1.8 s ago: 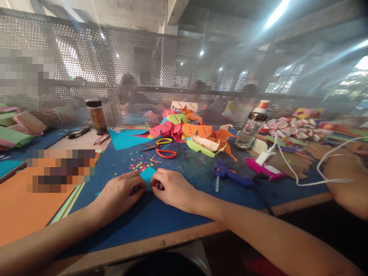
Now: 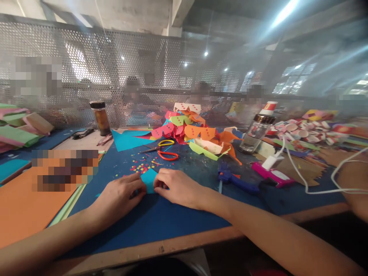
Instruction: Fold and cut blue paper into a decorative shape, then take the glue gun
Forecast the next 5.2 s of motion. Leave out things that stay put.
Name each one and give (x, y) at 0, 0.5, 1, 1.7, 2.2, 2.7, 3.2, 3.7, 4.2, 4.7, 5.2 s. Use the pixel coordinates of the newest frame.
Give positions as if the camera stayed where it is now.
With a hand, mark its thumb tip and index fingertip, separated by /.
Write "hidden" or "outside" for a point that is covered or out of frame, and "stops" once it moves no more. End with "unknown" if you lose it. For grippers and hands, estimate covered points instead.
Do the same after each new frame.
folded blue paper: (149, 182) (148, 183) (147, 183) (146, 183) (145, 177) (153, 151) (166, 168) (156, 179) (143, 190) (146, 195) (142, 191)
left hand: (141, 189)/(143, 194) (132, 191)/(131, 198) (114, 194)/(115, 198) (118, 199)/(120, 200) (138, 196)/(143, 197) (156, 161)/(152, 170) (167, 162)/(152, 166) (154, 171)/(146, 176) (142, 179)/(139, 184) (142, 184)/(143, 184) (142, 181)/(143, 182)
right hand: (157, 188)/(157, 190) (159, 189)/(158, 191) (159, 189)/(158, 192) (156, 191)/(158, 192) (154, 184)/(156, 185) (162, 165)/(161, 170) (185, 136)/(171, 149) (167, 153)/(182, 166) (158, 171)/(156, 165) (159, 178)/(156, 177) (150, 202)/(151, 198)

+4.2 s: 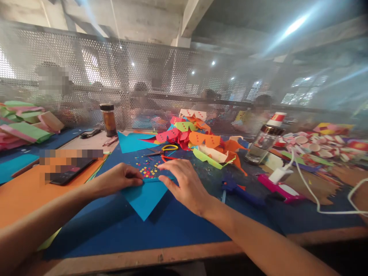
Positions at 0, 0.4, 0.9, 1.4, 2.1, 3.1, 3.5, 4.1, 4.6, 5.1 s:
left hand: (144, 183)/(141, 188) (144, 188)/(145, 188) (145, 185)/(145, 186) (142, 190)/(147, 189) (142, 198)/(148, 194) (138, 222)/(149, 200) (139, 220)/(148, 200) (138, 224)/(150, 203) (138, 225)/(149, 204) (138, 222)/(149, 203)
right hand: (161, 176)/(159, 170) (162, 184)/(159, 182) (152, 208)/(152, 203) (150, 202)/(155, 203) (150, 200)/(158, 200) (150, 208)/(151, 201) (150, 207)/(151, 203) (150, 206)/(151, 203) (151, 205)/(149, 199) (151, 205)/(149, 201)

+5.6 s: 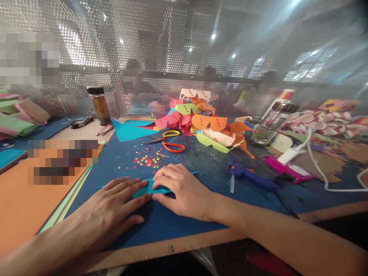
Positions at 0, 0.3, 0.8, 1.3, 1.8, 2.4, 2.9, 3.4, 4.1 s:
left hand: (143, 217)/(154, 197) (143, 216)/(153, 198) (140, 215)/(155, 198) (150, 191)/(149, 196) (145, 194)/(150, 193) (133, 199)/(149, 194) (148, 193)/(149, 193) (143, 193)/(148, 193) (132, 199)/(148, 195)
right hand: (154, 197)/(154, 190) (156, 196)/(154, 187) (171, 194)/(155, 188) (167, 191)/(155, 187) (166, 194)/(156, 188) (166, 194)/(156, 189) (156, 195)/(154, 187) (155, 197)/(155, 187) (170, 186)/(158, 184)

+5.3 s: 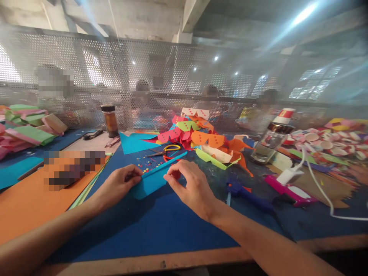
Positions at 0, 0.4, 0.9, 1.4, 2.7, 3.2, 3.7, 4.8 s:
folded blue paper: (151, 182) (150, 181) (150, 185) (150, 189) (150, 186) (151, 185) (144, 175) (139, 171)
left hand: (143, 177)/(142, 179) (146, 177)/(144, 176) (149, 182)/(144, 184) (152, 186)/(146, 190) (148, 182)/(145, 193) (150, 185)/(146, 192) (144, 173)/(141, 179) (141, 168)/(138, 173)
right hand: (166, 174)/(170, 176) (158, 179)/(162, 183) (158, 180)/(163, 185) (158, 181)/(163, 186) (161, 181)/(169, 191) (162, 181)/(170, 191) (175, 162)/(172, 162) (173, 161)/(169, 150)

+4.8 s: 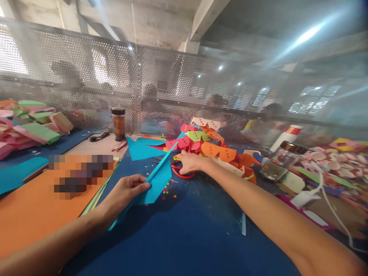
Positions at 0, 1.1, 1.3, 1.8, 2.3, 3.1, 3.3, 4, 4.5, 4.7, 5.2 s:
folded blue paper: (154, 185) (152, 181) (153, 183) (152, 183) (152, 183) (152, 182) (151, 178) stops
scissors with red and yellow handles: (177, 165) (200, 208) (199, 211) (197, 212) (197, 212) (194, 212) (193, 209) stops
left hand: (157, 184)/(150, 187) (154, 180)/(150, 182) (154, 180)/(151, 182) (154, 181)/(148, 182) (155, 181)/(149, 183) (154, 180)/(148, 182) (151, 177)/(146, 178) stops
right hand: (182, 172)/(178, 160) (193, 217)/(205, 222) (190, 220)/(205, 224) (189, 221)/(205, 224) (189, 219)/(204, 223) (188, 222)/(201, 225) (186, 219)/(197, 221) (185, 218)/(197, 218) stops

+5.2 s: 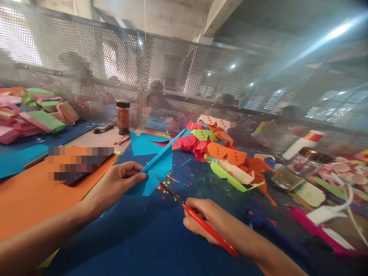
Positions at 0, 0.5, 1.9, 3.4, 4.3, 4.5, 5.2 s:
right hand: (184, 224)/(197, 225) (185, 224)/(197, 225) (186, 223)/(193, 231) (186, 224)/(194, 230) (186, 224)/(196, 228) stops

